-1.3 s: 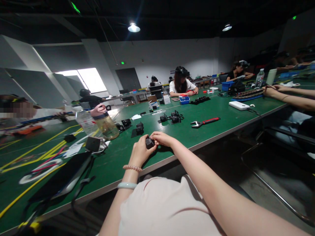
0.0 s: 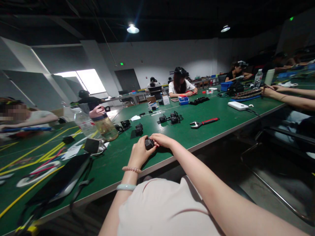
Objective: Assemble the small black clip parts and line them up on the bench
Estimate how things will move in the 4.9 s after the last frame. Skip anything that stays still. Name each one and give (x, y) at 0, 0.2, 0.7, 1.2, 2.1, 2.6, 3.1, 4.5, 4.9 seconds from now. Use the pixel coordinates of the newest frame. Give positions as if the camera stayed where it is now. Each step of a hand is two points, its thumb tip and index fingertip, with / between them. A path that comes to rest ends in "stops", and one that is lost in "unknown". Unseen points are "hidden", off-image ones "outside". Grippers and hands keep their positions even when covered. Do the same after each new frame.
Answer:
small black clip part: (149, 144) (149, 144) (149, 144) (148, 145) (149, 146) (154, 143) (156, 143) (158, 132) (158, 129)
left hand: (156, 147)/(149, 136) (156, 146)/(149, 136) (156, 146)/(149, 136) (155, 148)/(148, 138) (155, 148)/(149, 140) (161, 146)/(153, 139) (162, 145)/(155, 139) (163, 137)/(160, 132) (162, 137)/(159, 132)
right hand: (150, 138)/(152, 141) (150, 137)/(152, 141) (149, 138)/(152, 141) (154, 143)/(150, 139) (150, 141)/(151, 143) (155, 138)/(156, 142) (157, 137)/(158, 141) (161, 130)/(159, 134) (162, 130)/(160, 133)

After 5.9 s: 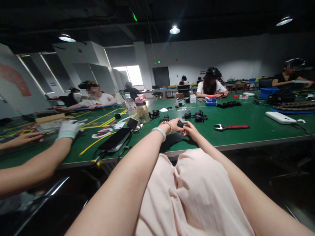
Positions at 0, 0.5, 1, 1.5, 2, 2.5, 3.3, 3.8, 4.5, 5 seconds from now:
small black clip part: (181, 124) (180, 124) (180, 126) (180, 129) stops
left hand: (184, 131)/(181, 124) (184, 131)/(181, 125) (182, 135)/(181, 126) (180, 137)/(180, 127) (180, 137)/(179, 128) (178, 138)/(178, 128) (180, 138)/(181, 128) stops
right hand: (184, 127)/(183, 124) (183, 128)/(183, 124) (183, 130)/(182, 127) (182, 132)/(181, 129) stops

